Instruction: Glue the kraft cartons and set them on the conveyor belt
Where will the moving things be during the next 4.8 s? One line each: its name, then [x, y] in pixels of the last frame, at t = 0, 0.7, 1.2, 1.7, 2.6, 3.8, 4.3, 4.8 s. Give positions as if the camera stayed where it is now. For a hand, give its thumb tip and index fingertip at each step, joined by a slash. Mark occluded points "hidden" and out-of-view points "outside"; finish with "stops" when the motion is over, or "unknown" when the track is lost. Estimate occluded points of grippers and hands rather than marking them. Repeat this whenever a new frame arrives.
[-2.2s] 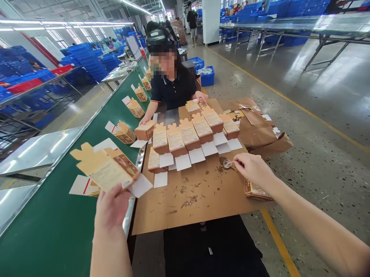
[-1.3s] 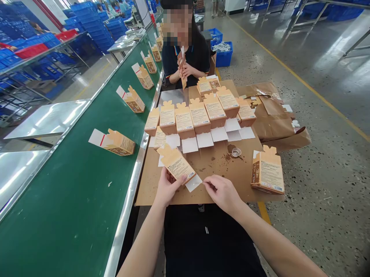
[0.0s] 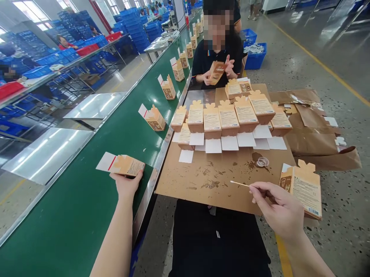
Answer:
cotton swab: [241, 184] [273, 166] [271, 164] [264, 162] [222, 187] [244, 188] [262, 188] [278, 165]
printed kraft carton: [126, 165] [149, 133] [179, 88] stops
printed kraft carton: hidden [176, 112] [173, 114] [174, 165] [193, 168] [121, 165] [154, 132] [154, 132]
printed kraft carton: hidden hidden hidden hidden hidden [175, 114] [176, 113] [140, 142]
left hand: [143, 172]/[120, 173] [142, 136]/[131, 138] [168, 119]/[164, 123] [179, 179]/[174, 164] [200, 181]/[188, 168] [135, 172]/[112, 172] [173, 116]/[165, 105] [139, 148]/[141, 136]
right hand: [251, 185]/[248, 190] [282, 166]/[278, 172] [277, 164]/[274, 170] [269, 163]/[266, 169] [232, 189]/[229, 197] [257, 191]/[253, 197] [277, 193]/[272, 197] [291, 166]/[284, 171]

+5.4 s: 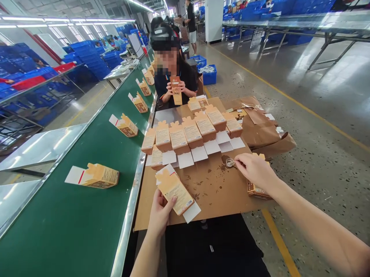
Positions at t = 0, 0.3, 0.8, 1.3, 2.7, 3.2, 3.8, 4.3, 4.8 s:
cotton swab: [232, 161] [201, 201] [210, 199] [215, 204] [234, 161] [232, 162] [196, 195] [214, 192] [215, 194]
printed kraft carton: [175, 191] [172, 185] [178, 197] [113, 211] [112, 169] stops
printed kraft carton: hidden hidden [146, 135] [146, 135] [108, 152] [164, 190] [170, 185] [176, 191] [93, 222]
left hand: [174, 195]/[170, 187] [174, 189]/[166, 185] [186, 206]/[169, 195] [132, 209]/[106, 214] [116, 158]/[117, 151] [172, 195]/[166, 187] [178, 190]/[168, 185] [185, 200]/[169, 192] [115, 216]/[77, 229]
right hand: [236, 162]/[235, 168] [206, 199]/[204, 207] [218, 197]/[216, 205] [224, 201]/[223, 209] [241, 161]/[239, 166] [236, 161]/[237, 168] [200, 193]/[198, 201] [224, 191]/[221, 199] [226, 193]/[224, 199]

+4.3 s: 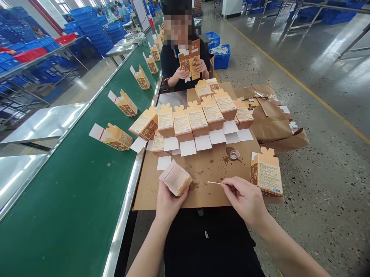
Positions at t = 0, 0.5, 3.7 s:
printed kraft carton: [176, 178] [95, 198] hidden
left hand: [185, 187]/[169, 177] [117, 194]/[82, 202] [116, 112]/[122, 108]

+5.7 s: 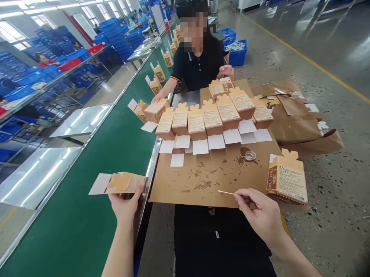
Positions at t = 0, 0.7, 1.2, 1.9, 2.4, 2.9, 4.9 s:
cotton swab: [227, 193] [245, 192] [255, 191] [253, 154] [211, 183] [221, 184] [251, 192]
printed kraft carton: [124, 183] [148, 95] stops
printed kraft carton: [156, 110] [156, 110] [160, 116] [160, 179] [180, 172] [187, 179] [111, 167]
left hand: [142, 184]/[120, 183] [110, 180]/[94, 182] [159, 119]/[154, 120] [168, 187]/[164, 169] [190, 178]/[181, 170] [199, 188]/[184, 175] [135, 169]/[121, 168]
right hand: [238, 193]/[235, 200] [255, 193]/[254, 197] [268, 194]/[263, 198] [256, 152]/[257, 161] [220, 182]/[216, 188] [231, 184]/[227, 191] [262, 194]/[262, 197]

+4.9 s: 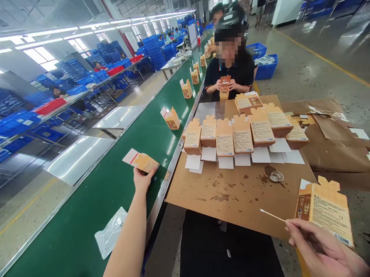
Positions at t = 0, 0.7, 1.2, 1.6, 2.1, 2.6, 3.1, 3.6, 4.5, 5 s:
cotton swab: [273, 216] [295, 227] [298, 185] [277, 173] [221, 195] [233, 198] [242, 207] [256, 207] [295, 201] [275, 174]
printed kraft carton: [143, 162] [187, 109] stops
printed kraft carton: [193, 136] [193, 136] [186, 142] [186, 178] [199, 174] [203, 183] [143, 185] [170, 140] stops
printed kraft carton: hidden hidden [190, 125] [190, 125] [190, 125] [190, 125] [190, 125] [190, 125] [194, 162] [197, 184]
left hand: [155, 167]/[143, 164] [142, 153]/[131, 151] [180, 150]/[177, 150] [184, 187]/[182, 175] [204, 187]/[192, 176] [207, 195]/[193, 181] [157, 189]/[136, 189] [151, 191]/[124, 193] unknown
right hand: [288, 222]/[287, 225] [314, 239]/[309, 236] [320, 195]/[310, 197] [283, 174]/[281, 182] [230, 197]/[226, 202] [242, 200]/[238, 206] [253, 210]/[250, 217] [267, 213]/[264, 216] [317, 209]/[307, 213] [281, 174]/[282, 184]

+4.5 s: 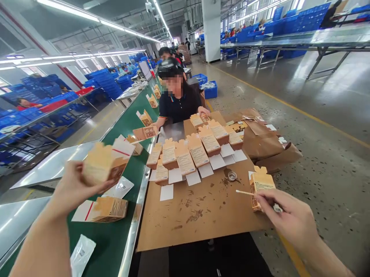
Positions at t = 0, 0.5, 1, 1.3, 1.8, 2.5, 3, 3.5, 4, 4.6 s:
cotton swab: [246, 193] [234, 174] [203, 221] [206, 216] [216, 227] [209, 228] [227, 218] [242, 184] [236, 173] [194, 216]
printed kraft carton: [161, 189] [168, 212] [176, 205] [178, 210] [175, 216] [96, 232] [96, 211] stops
printed kraft carton: hidden hidden hidden hidden [148, 172] [148, 172] [148, 172] [157, 188] [168, 205] [170, 206]
right hand: [258, 193]/[255, 199] [238, 173]/[240, 180] [206, 218]/[204, 227] [213, 214]/[211, 223] [228, 226]/[226, 236] [219, 225]/[219, 234] [239, 218]/[239, 225] [254, 185]/[252, 191] [240, 172]/[241, 179] [199, 214]/[197, 224]

